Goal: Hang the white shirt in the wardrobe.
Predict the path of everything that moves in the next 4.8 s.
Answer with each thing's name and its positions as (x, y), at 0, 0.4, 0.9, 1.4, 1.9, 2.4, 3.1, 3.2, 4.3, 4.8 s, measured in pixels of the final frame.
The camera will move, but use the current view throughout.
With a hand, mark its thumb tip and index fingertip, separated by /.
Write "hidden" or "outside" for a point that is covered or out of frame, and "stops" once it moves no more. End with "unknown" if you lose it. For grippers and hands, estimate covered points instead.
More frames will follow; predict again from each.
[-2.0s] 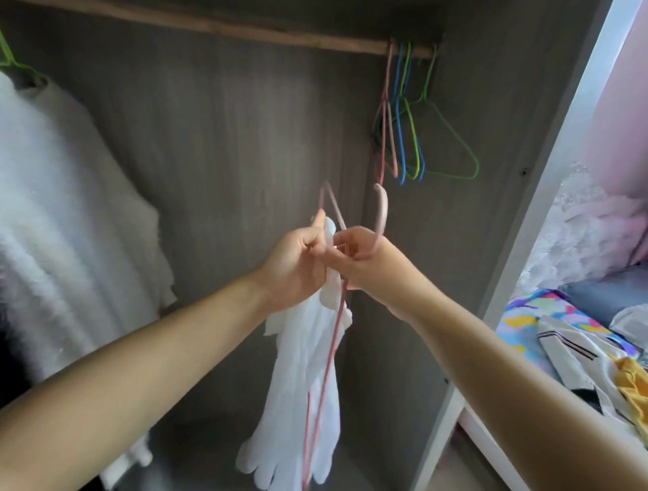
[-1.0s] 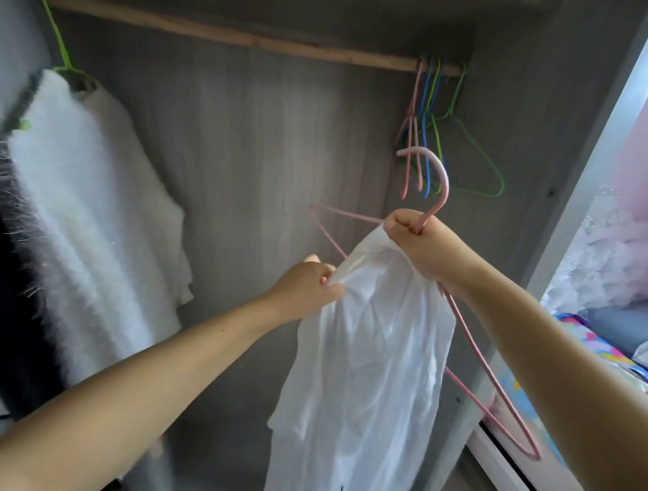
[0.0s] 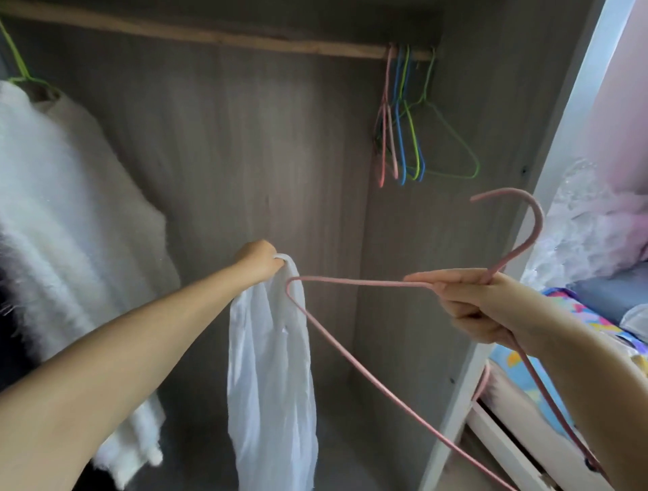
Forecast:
white shirt: (271, 385) (296, 369) (282, 336) (256, 381) (281, 377) (312, 384) (313, 374) (316, 367) (275, 306) (145, 217)
pink hanger: (466, 324) (383, 318) (357, 295) (356, 307) (338, 297) (322, 288) (321, 261) (316, 255) (240, 178) (59, 39)
left hand: (275, 259)/(270, 269) (347, 283)/(344, 277) (313, 254)/(280, 255) (321, 276)/(299, 279) (302, 271)/(293, 288) (286, 266)/(271, 284) (289, 267)/(268, 286) (284, 264)/(253, 281) (201, 227)/(199, 227) (112, 127)/(80, 75)
right hand: (433, 286)/(406, 282) (366, 279)/(342, 268) (351, 307)/(335, 291) (312, 331)/(320, 356) (353, 297)/(345, 312) (417, 308)/(424, 311) (345, 344)/(332, 302) (363, 329)/(351, 304) (251, 186)/(237, 191) (51, 65)/(47, 62)

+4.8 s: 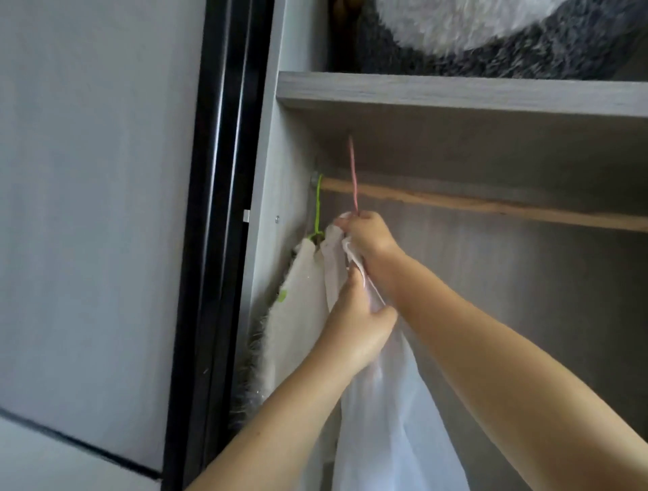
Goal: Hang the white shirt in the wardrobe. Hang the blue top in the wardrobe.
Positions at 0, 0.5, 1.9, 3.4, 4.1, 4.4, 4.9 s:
white shirt: (380, 405) (361, 412) hidden hidden hidden hidden (351, 421)
pink hanger: (355, 208) (328, 233) hidden hidden hidden hidden hidden
left hand: (390, 302)/(375, 246) (318, 317)/(323, 269) unknown
right hand: (341, 227)/(338, 224) (336, 258)/(339, 245) unknown

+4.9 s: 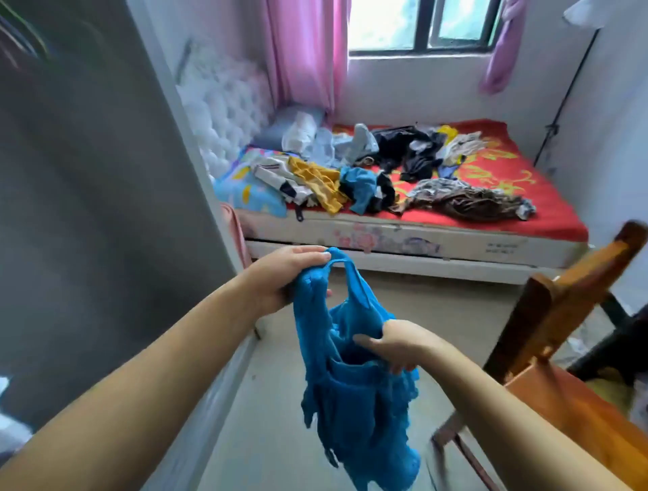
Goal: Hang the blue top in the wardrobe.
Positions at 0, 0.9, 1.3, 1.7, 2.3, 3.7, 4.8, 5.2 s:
blue top: (359, 380) (66, 211) outside outside outside (33, 219) (51, 200) (84, 232)
pale pink hanger: hidden outside outside outside outside (76, 103) (22, 142) (85, 163)
left hand: (329, 259)/(339, 260) outside outside outside outside outside outside outside
right hand: (353, 336)/(384, 360) (148, 162)/(139, 172) outside outside outside (92, 70)/(84, 88) (49, 120)/(78, 136) (71, 148)/(87, 167)

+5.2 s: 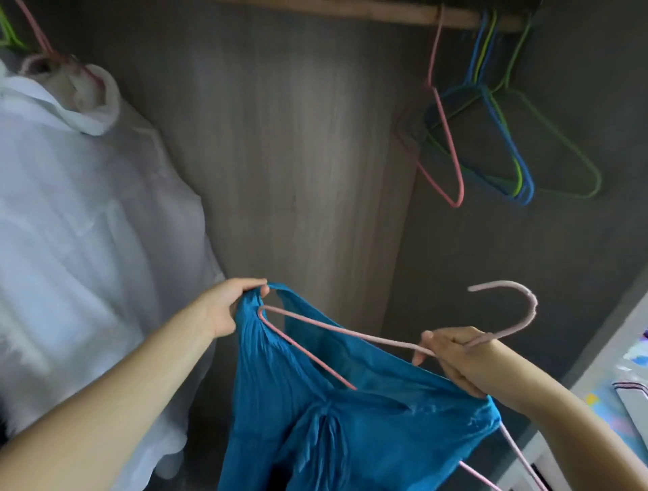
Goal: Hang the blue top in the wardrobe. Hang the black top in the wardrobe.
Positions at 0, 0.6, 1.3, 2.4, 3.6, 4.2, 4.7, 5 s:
blue top: (339, 420) (312, 356) (179, 217) (149, 250) stops
pale pink hanger: (415, 364) (297, 260) outside (66, 85) stops
left hand: (269, 284)/(267, 291) (250, 252)/(255, 248) (87, 128)/(87, 87) (314, 262)/(322, 259) outside outside outside outside
right hand: (418, 330)/(412, 368) (302, 240)/(290, 223) (59, 54)/(77, 35) (348, 263)/(351, 250) outside outside outside outside

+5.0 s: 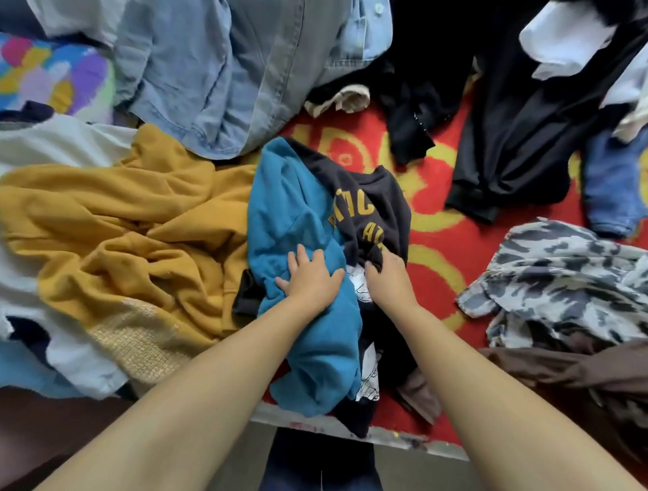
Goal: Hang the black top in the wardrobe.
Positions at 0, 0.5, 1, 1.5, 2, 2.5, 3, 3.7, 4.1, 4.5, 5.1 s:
black top with teal sleeves: (329, 273) (320, 317) outside hidden hidden hidden hidden hidden hidden hidden hidden
left hand: (339, 267)/(318, 250) (248, 288)/(273, 289) outside unknown
right hand: (367, 261)/(372, 248) (377, 284)/(364, 271) unknown

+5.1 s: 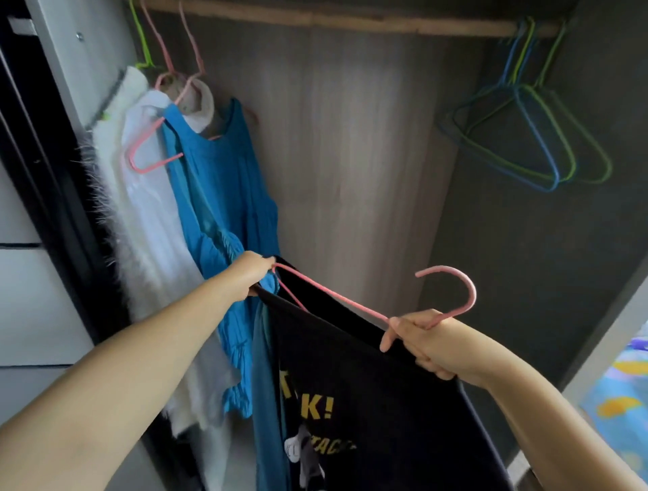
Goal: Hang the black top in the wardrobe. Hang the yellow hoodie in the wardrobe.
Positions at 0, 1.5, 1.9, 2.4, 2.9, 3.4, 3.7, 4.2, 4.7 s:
black top with teal sleeves: (364, 405) (241, 212) (222, 216) (219, 227) (219, 227) hidden hidden hidden hidden
coral pink hanger: (385, 319) (237, 21) (213, 63) (201, 67) hidden hidden hidden hidden hidden
left hand: (273, 259)/(273, 270) (229, 85)/(221, 80) (179, 133)/(186, 80) (327, 198)/(330, 187) (525, 366)/(534, 355) outside outside outside outside
right hand: (389, 317)/(382, 349) (215, 61)/(220, 70) (200, 90)/(213, 76) (396, 182)/(387, 181) (625, 411)/(610, 396) outside outside outside outside

